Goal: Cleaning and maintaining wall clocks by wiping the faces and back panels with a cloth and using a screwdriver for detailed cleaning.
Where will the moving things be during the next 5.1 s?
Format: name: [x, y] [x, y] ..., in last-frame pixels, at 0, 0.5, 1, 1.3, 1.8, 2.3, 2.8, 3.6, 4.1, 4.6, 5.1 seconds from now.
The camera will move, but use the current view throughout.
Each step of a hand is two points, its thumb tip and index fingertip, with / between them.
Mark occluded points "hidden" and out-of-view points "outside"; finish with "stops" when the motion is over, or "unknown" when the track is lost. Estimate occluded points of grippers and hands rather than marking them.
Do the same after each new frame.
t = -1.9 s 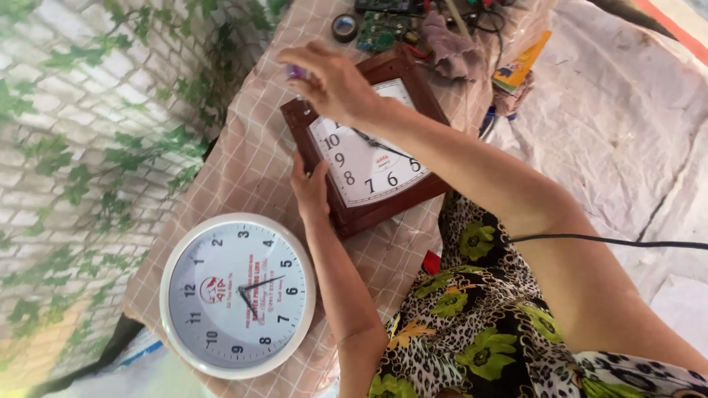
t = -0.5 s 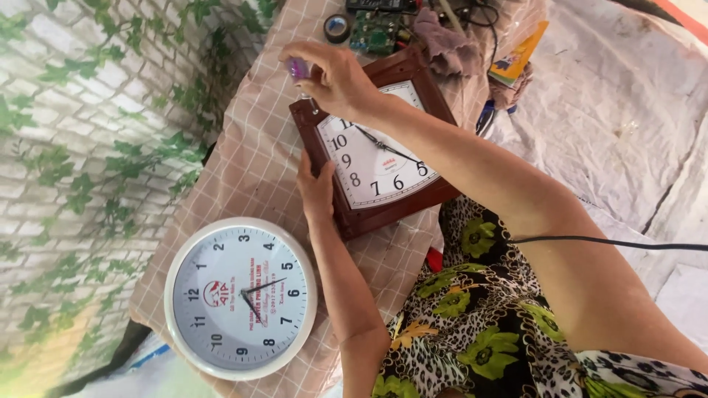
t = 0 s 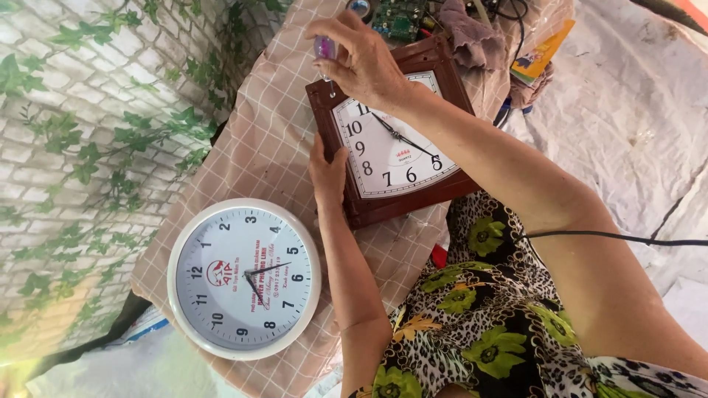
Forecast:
purple-handled screwdriver: [326, 57] [329, 53] [331, 57] [330, 55] [336, 53] [325, 64] [320, 66] [317, 78] [313, 79] [312, 73] [308, 73]
left hand: [342, 149]/[317, 133] [343, 148]/[316, 134] [343, 148]/[323, 130] [343, 148]/[318, 131] [340, 146]/[310, 128] [331, 75]/[312, 43] [335, 66]/[319, 63] [338, 68]/[325, 87] [329, 59]/[318, 78] [332, 62]/[320, 74] [335, 73]/[329, 70]
right hand: [317, 58]/[307, 37] [331, 50]/[314, 34] [327, 52]/[306, 45] [331, 56]/[306, 29] [336, 50]/[324, 35] [336, 62]/[310, 37] [410, 194]/[401, 171] [487, 182]/[493, 155] [484, 188]/[492, 158] stops

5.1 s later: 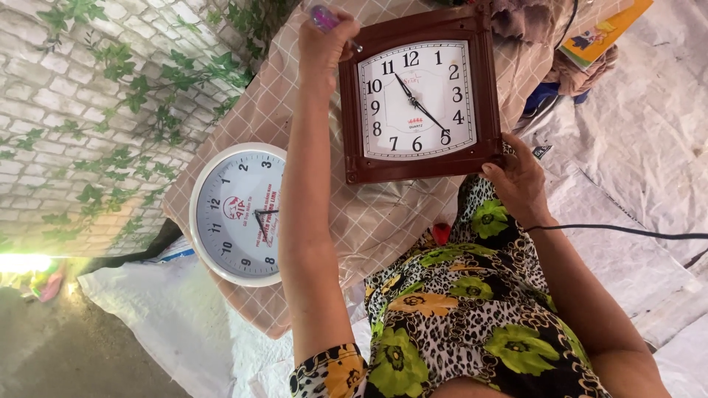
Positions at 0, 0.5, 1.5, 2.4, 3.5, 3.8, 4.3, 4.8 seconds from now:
square brown-framed wall clock: [415, 101] [414, 99] [416, 100] [416, 100] [413, 99] [415, 100] [390, 92] [285, 73]
purple-handled screwdriver: [330, 23] [318, 8] [504, 92] [522, 98] [488, 112] [498, 117] [490, 111] [512, 88]
left hand: [356, 26]/[351, 22] [344, 15]/[334, 20] [396, 54]/[400, 44] [361, 48]/[355, 47] [319, 125]/[321, 132] [365, 137]/[338, 126] [370, 146]/[324, 133] [268, 161]/[243, 138]
right hand: [486, 166]/[501, 135] [486, 166]/[500, 135] [529, 139]/[524, 114] [516, 151]/[519, 139] [504, 146]/[510, 136] [498, 140]/[512, 126] [483, 127]/[494, 108] [494, 105]/[499, 94]

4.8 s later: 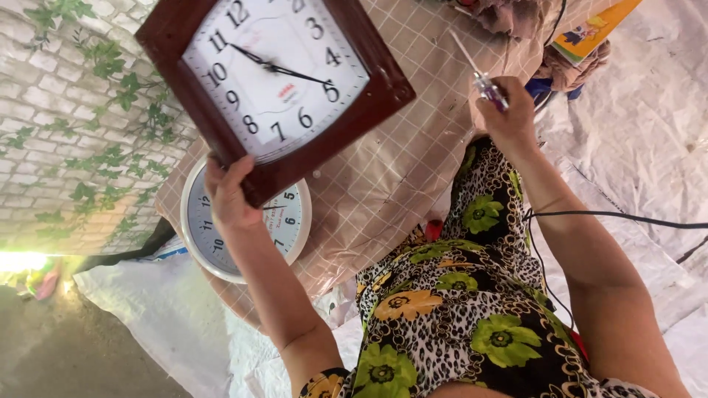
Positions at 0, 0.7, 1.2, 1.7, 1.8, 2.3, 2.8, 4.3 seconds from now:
square brown-framed wall clock: [273, 69] [258, 94] [269, 105] [299, 81] [311, 78] [353, 87] [389, 92] [391, 93]
purple-handled screwdriver: [482, 80] [373, 76] [409, 59] [409, 59] hidden hidden hidden hidden
mauve cleaning cloth: [509, 15] [509, 15] [509, 15] [509, 15] [509, 15] outside outside [335, 83]
left hand: [254, 156]/[229, 134] [236, 179]/[214, 162] [247, 184]/[228, 163] [284, 144]/[259, 139] [292, 145]/[269, 140] [322, 156]/[304, 139] [356, 151]/[339, 133] [358, 164]/[339, 137]
right hand: [483, 101]/[489, 89] [414, 79]/[423, 67] [434, 29]/[433, 40] [409, 61]/[400, 68] [409, 64]/[402, 73] [509, 31]/[501, 18] outside [328, 98]/[320, 93]

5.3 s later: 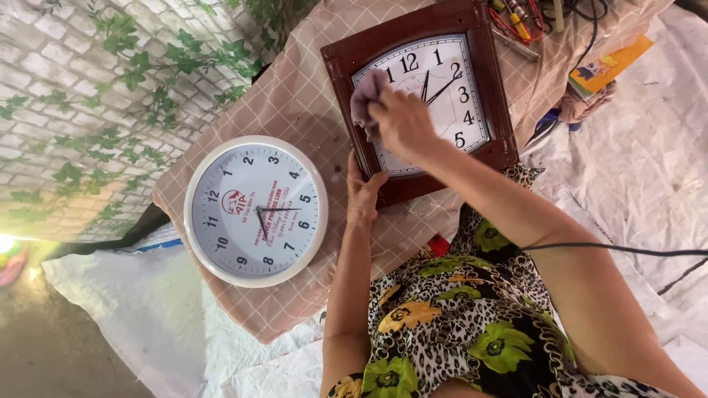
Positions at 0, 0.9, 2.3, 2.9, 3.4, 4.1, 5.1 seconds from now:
mauve cleaning cloth: [370, 99] [424, 139] [332, 40] [470, 22] [502, 88] [396, 177] [554, 132]
left hand: [386, 170]/[361, 143] [388, 172]/[360, 142] [384, 172]/[364, 142] [385, 172]/[365, 144] [387, 173]/[365, 143] [377, 158]/[362, 141] [390, 166]/[365, 139]
right hand: [372, 113]/[373, 117] [427, 148]/[426, 142] [325, 77]/[320, 69] [475, 24]/[470, 10] [514, 84]/[507, 77] [402, 196]/[394, 189] [570, 131]/[571, 126]

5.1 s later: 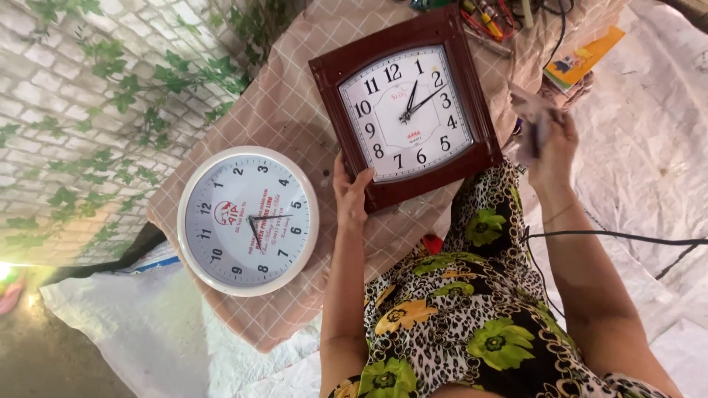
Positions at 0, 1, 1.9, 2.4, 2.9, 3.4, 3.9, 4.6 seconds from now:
square brown-framed wall clock: [406, 113] [441, 91] [474, 37] [493, 12] [504, 7] [412, 40] [386, 70] [375, 97]
mauve cleaning cloth: [530, 122] hidden hidden hidden hidden [472, 74] [443, 90] [423, 102]
left hand: [375, 166]/[350, 142] [384, 140]/[359, 118] [400, 73]/[377, 38] [508, 53]/[477, 15] outside outside [326, 83]/[334, 68] [331, 124]/[322, 112]
right hand: [546, 119]/[546, 115] [550, 95]/[508, 105] [523, 96]/[527, 76] [517, 90]/[526, 69] [489, 94]/[507, 71] [445, 124]/[458, 88] [437, 137]/[418, 112] [430, 146]/[408, 127]

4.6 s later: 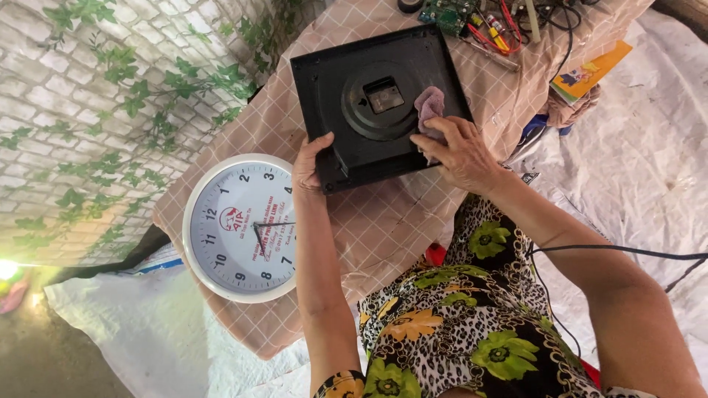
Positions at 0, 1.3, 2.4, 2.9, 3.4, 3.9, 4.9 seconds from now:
square brown-framed wall clock: [382, 107] [393, 92] [388, 91] stops
mauve cleaning cloth: [429, 113] [370, 41] [328, 64] [401, 25] [347, 50] [363, 68] [345, 92]
left hand: [337, 133]/[329, 120] [360, 132]/[355, 119] [357, 128]/[351, 114] [355, 129]/[349, 116] [354, 129]/[345, 124] stops
right hand: [435, 157]/[414, 138] [359, 65]/[358, 64] [328, 60]/[318, 54] [404, 26]/[389, 9] [356, 72]/[342, 77] [377, 63]/[370, 60] [365, 94]/[347, 78]

